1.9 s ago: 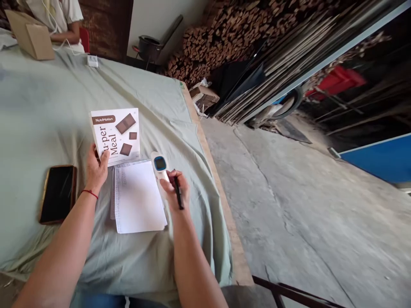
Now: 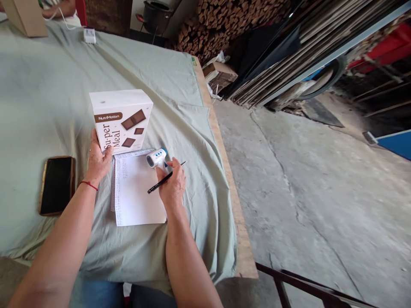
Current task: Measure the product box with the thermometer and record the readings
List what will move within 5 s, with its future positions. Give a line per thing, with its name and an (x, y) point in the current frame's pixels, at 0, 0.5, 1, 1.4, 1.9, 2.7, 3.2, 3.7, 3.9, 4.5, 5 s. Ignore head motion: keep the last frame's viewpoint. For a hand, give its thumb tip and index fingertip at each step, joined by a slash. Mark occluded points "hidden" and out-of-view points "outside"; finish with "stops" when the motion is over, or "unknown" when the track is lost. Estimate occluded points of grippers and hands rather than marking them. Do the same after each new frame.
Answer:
black pen: (164, 179) (174, 193) (159, 188) (151, 190) (149, 190) (149, 189) (148, 189) (151, 189) (150, 189) (151, 189) (163, 187)
right hand: (159, 168)/(166, 165) (155, 175)/(152, 171) (137, 182)/(137, 181) (132, 184)/(132, 186) (131, 183)/(131, 184) (132, 183)/(132, 184) (131, 184)/(131, 185) (134, 184)/(133, 185) (133, 184)/(133, 186) (134, 183)/(134, 185) (158, 173)/(159, 172)

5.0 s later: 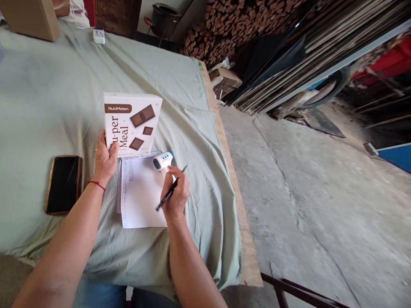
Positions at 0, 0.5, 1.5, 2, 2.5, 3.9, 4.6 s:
white NutriMotion Super Meal box: (132, 125) (133, 127) (137, 126) (136, 125) (139, 128) stops
white and blue infrared thermometer: (164, 163) (169, 162) (150, 164) (163, 165) (165, 175) stops
black pen: (170, 190) (186, 197) (165, 190) (169, 184) (158, 193) (153, 194) (155, 194)
left hand: (118, 142)/(112, 130) (121, 142)/(114, 133) (130, 148)/(117, 132) (127, 150)/(116, 132) (129, 168)/(118, 136) stops
right hand: (165, 176)/(166, 175) (168, 175)/(173, 176) (150, 175)/(157, 177) (163, 175)/(170, 175) (137, 186)/(134, 183) (136, 186)/(134, 186) (137, 186)/(136, 186)

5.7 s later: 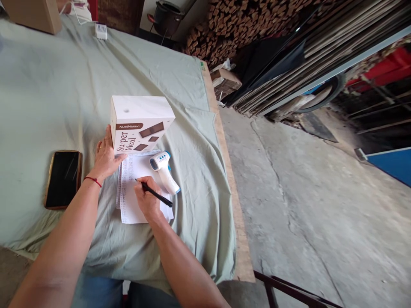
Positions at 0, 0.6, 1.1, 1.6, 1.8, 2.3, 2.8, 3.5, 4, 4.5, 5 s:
white NutriMotion Super Meal box: (141, 125) (132, 120) (137, 120) (137, 118) (137, 117) (137, 116) (132, 121) (137, 125) stops
white and blue infrared thermometer: (164, 172) (165, 161) (149, 158) (157, 156) (157, 155) (161, 154) (166, 156) (170, 166) stops
black pen: (155, 193) (179, 188) (163, 185) (165, 186) (166, 186) (169, 185) (161, 186) (149, 212) (153, 191) stops
left hand: (126, 156)/(117, 129) (119, 139)/(107, 124) (122, 138)/(118, 128) (121, 138)/(118, 128) (121, 138)/(118, 128) (126, 140)/(120, 129) (121, 147)/(111, 128) (124, 159)/(114, 128) stops
right hand: (140, 182)/(138, 182) (163, 174)/(170, 173) (147, 168)/(151, 169) (151, 168)/(153, 169) (151, 167)/(153, 170) (152, 167)/(156, 171) (154, 172)/(159, 171) (133, 190)/(126, 189) (135, 184)/(136, 185) stops

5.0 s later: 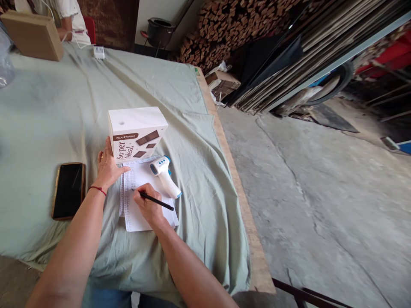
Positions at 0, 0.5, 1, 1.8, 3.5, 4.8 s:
black pen: (155, 200) (154, 200) (154, 201) (156, 201) (171, 205) (168, 191)
left hand: (128, 169)/(116, 139) (126, 169)/(115, 137) (127, 169)/(115, 138) (127, 169)/(115, 138) (125, 157)/(114, 138) (119, 150)/(105, 137)
right hand: (137, 192)/(139, 195) (138, 192)/(139, 194) (138, 193)/(139, 195) (139, 192)/(139, 194) (162, 184)/(157, 182) (162, 179)/(166, 178)

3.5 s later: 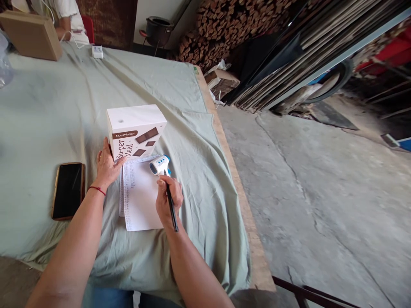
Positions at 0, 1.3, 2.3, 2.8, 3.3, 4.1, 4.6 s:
white and blue infrared thermometer: (162, 169) (162, 168) (151, 163) (152, 166) (160, 165) (162, 176) (162, 176)
black pen: (171, 204) (168, 190) (171, 191) (175, 194) (167, 192) (156, 202) (155, 202)
left hand: (125, 157)/(113, 138) (118, 149)/(104, 137) (122, 149)/(117, 141) unknown
right hand: (162, 183)/(157, 181) (162, 178)/(166, 177) (153, 174)/(156, 178) (155, 174)/(158, 180) (158, 178)/(164, 177) (138, 194)/(136, 195) (137, 194)/(136, 195)

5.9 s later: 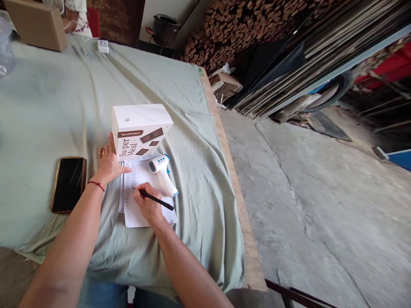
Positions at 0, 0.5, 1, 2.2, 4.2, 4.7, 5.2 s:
white NutriMotion Super Meal box: (141, 132) (141, 132) (141, 132) (133, 125) (132, 125) (137, 130) (137, 130)
white and blue infrared thermometer: (163, 174) (163, 174) (163, 174) (160, 165) (160, 164) (164, 174) (164, 174)
black pen: (155, 198) (155, 199) (154, 199) (163, 192) (161, 191) (160, 203) (157, 200)
left hand: (130, 170)/(117, 135) (130, 171)/(116, 134) (131, 170)/(116, 135) (122, 148)/(109, 131) (122, 149)/(112, 134) (129, 169)/(108, 134) (130, 176)/(111, 137)
right hand: (138, 191)/(137, 192) (139, 191)/(138, 192) (139, 191)/(138, 192) (160, 179)/(164, 178) (156, 176)/(163, 176) (140, 190)/(139, 188) (138, 192)/(139, 194)

